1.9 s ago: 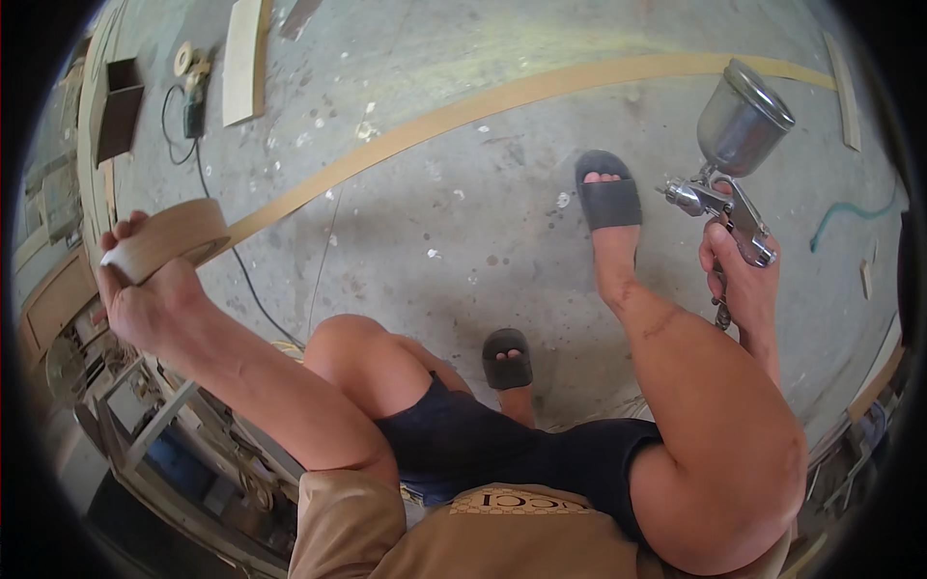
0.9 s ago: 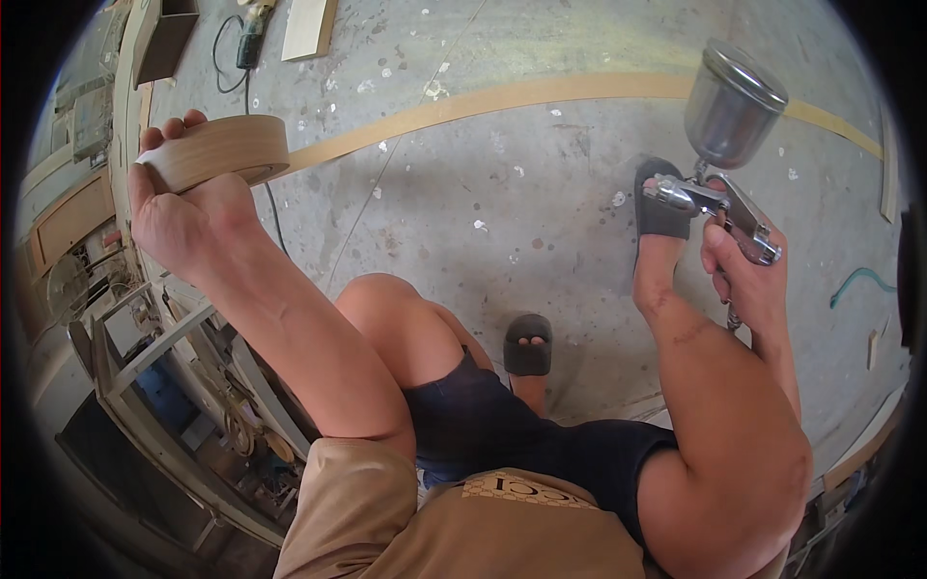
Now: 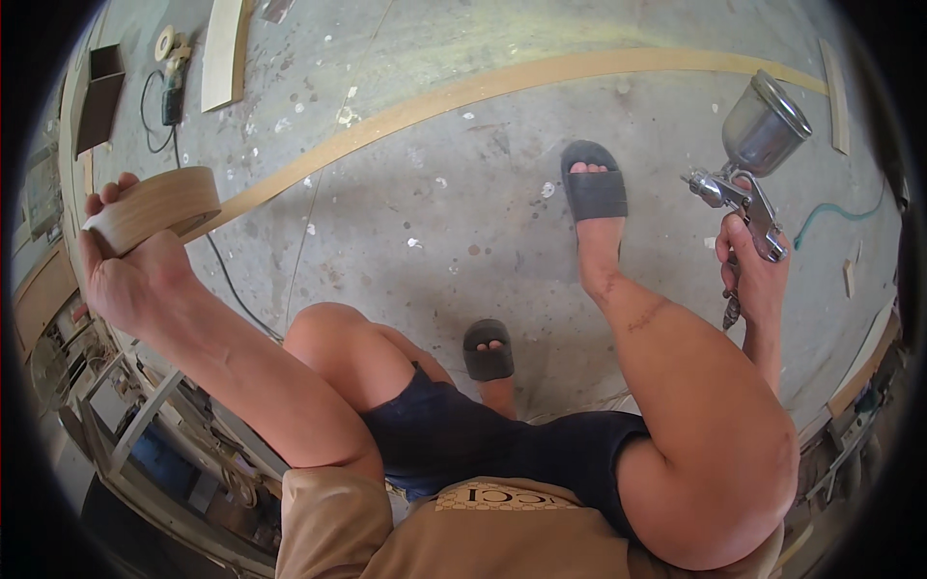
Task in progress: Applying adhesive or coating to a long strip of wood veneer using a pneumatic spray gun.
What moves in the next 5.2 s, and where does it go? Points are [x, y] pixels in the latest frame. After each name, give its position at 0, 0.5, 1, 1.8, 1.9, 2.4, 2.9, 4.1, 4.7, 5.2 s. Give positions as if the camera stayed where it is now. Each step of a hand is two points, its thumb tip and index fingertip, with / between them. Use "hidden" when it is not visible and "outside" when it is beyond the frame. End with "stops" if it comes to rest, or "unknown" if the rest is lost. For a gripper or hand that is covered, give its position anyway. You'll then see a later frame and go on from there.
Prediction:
coiled wood veneer strip: [156, 207] [161, 205] [166, 200] [166, 200] [166, 202] [163, 202] [162, 202] [174, 193] stops
metal pneumatic spray gun: [744, 177] [796, 199] [826, 220] [785, 200] [775, 192] [708, 165] [625, 145] [736, 177] [810, 207] [837, 223]
left hand: [93, 237]/[98, 204] [95, 230]/[102, 196] [100, 221]/[107, 188] [99, 223]/[106, 189] [97, 225]/[105, 193] [95, 229]/[102, 198] [93, 229]/[102, 196] [100, 216]/[110, 183] [101, 209]/[110, 180] [103, 199]/[113, 169]
right hand: [734, 215]/[732, 185] [777, 226]/[780, 203] [806, 234]/[808, 218] [773, 226]/[773, 205] [759, 225]/[760, 198] [699, 208]/[693, 174] [624, 193]/[618, 157] [724, 213]/[723, 184] [794, 226]/[797, 205] [821, 230]/[815, 225]

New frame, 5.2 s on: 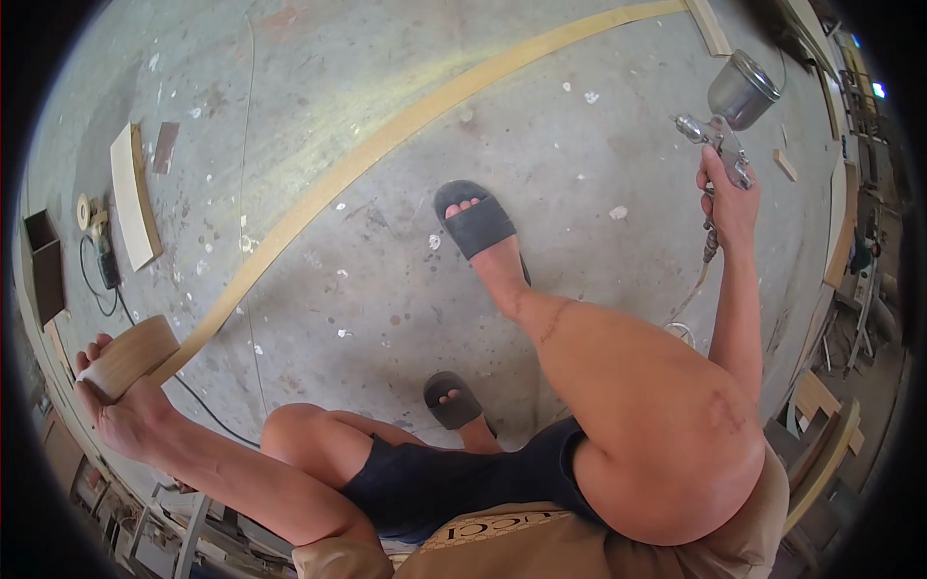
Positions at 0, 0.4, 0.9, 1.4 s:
metal pneumatic spray gun: [726, 130] [747, 127] [736, 129] [632, 164]
right hand: [710, 147]/[705, 145] [729, 136]/[725, 153] [716, 141]/[712, 155] [620, 199]/[619, 171]

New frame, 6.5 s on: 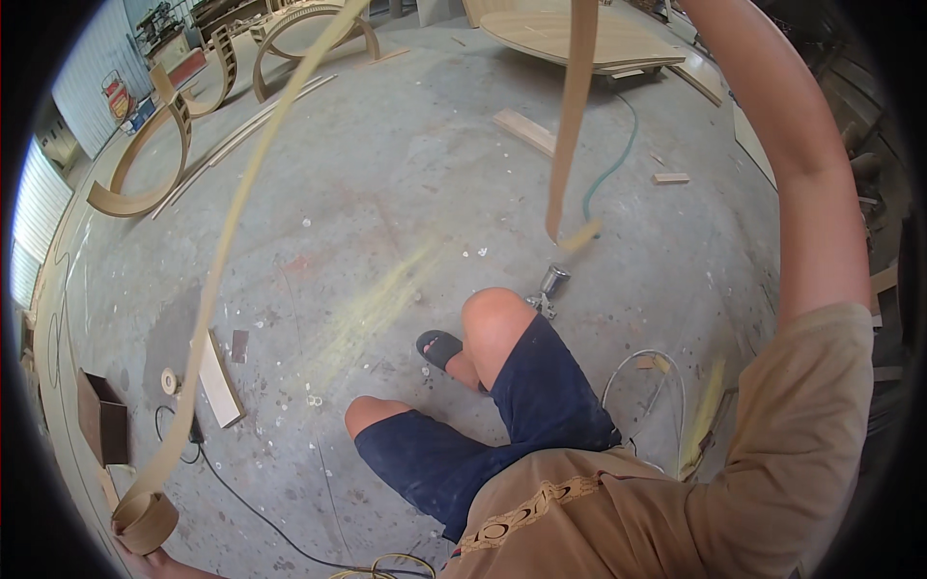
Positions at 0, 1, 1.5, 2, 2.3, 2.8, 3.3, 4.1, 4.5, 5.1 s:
coiled wood veneer strip: [146, 518] [274, 311] [316, 371] [331, 379] [289, 358] [276, 410] [273, 401] [257, 425] [266, 381] [273, 408]
left hand: [113, 529]/[114, 524] [201, 339]/[220, 315] [256, 348]/[273, 332] [272, 374]/[289, 355] [295, 384]/[303, 361] [223, 412]/[231, 398] [237, 435]/[255, 388] [202, 444]/[212, 439] [179, 491]/[184, 480] [196, 478]/[192, 472]
right hand: outside [607, 0]/outside [470, 245]/[469, 226] [373, 381]/[337, 356] [310, 366]/[297, 356] [327, 348]/[314, 334] [309, 414]/[293, 384] [456, 280]/[461, 285] [455, 212]/[452, 215] [478, 223]/[479, 224]

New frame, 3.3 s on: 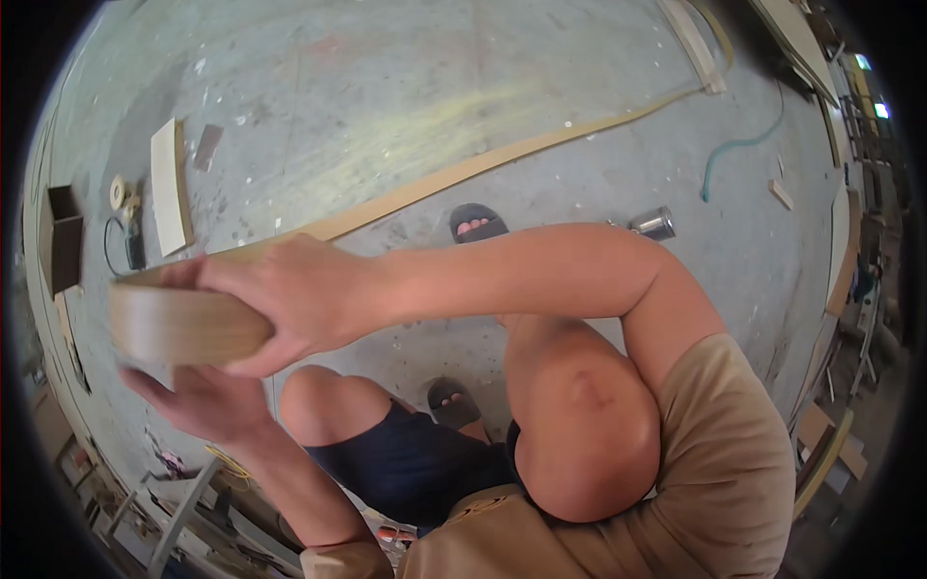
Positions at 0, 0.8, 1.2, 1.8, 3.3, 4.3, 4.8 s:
coiled wood veneer strip: [188, 324] [165, 354] [147, 363] [184, 352] [196, 294] [278, 247] [175, 218]
left hand: [136, 378]/[164, 287] [99, 375]/[112, 360] [86, 461]/[87, 443] [100, 422]/[94, 414] [123, 342]/[116, 302] [203, 246]/[228, 211] [299, 270]/[268, 231]
right hand: [246, 368]/[227, 292] [542, 149]/[542, 157] [586, 68]/[580, 69] [595, 94]/[594, 96] [568, 119]/[594, 105] [384, 251]/[360, 181] [197, 276]/[209, 232]

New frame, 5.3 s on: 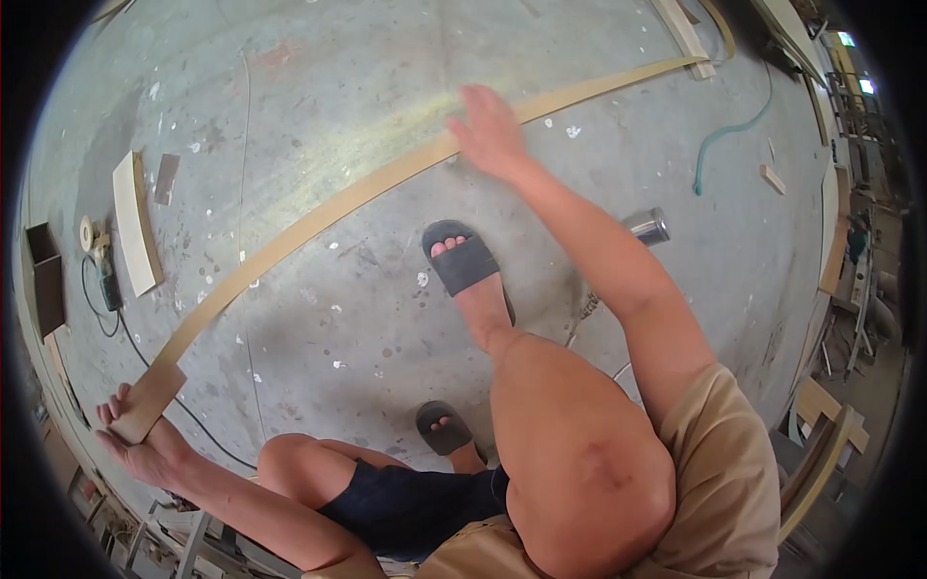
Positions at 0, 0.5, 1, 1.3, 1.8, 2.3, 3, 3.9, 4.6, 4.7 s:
coiled wood veneer strip: [149, 401] [203, 308] [295, 238] [292, 234] [298, 238] [298, 239] [317, 233] [341, 203] [352, 201] [352, 201]
left hand: [102, 424]/[105, 409] [174, 279]/[182, 277] [337, 198]/[335, 197] [340, 205]/[337, 202] [345, 214]/[338, 207] [347, 213]/[335, 205] [377, 210]/[369, 203] [411, 203]/[383, 184] stops

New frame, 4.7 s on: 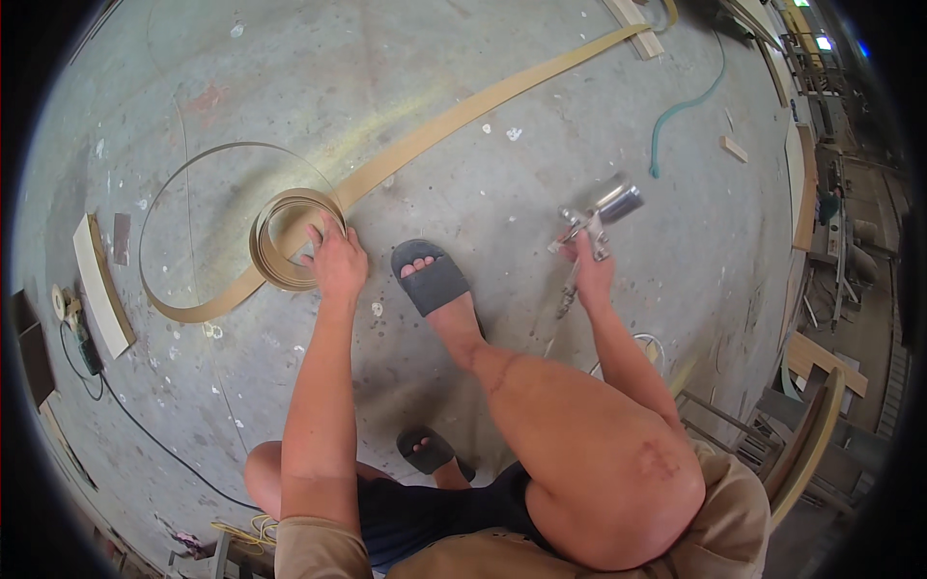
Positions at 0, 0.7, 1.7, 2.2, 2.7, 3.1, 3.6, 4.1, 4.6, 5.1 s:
metal pneumatic spray gun: [595, 221] [706, 109] [673, 126] [640, 151] [671, 135] [691, 122] [706, 111] [684, 116] [646, 140] [608, 161]
right hand: [582, 233]/[576, 226] [692, 121]/[693, 135] [663, 145]/[668, 167] [636, 175]/[631, 162] [663, 158]/[663, 178] [677, 139]/[679, 160] [686, 122]/[689, 141] [671, 132]/[678, 154] [641, 160]/[647, 181] [613, 192]/[606, 175]

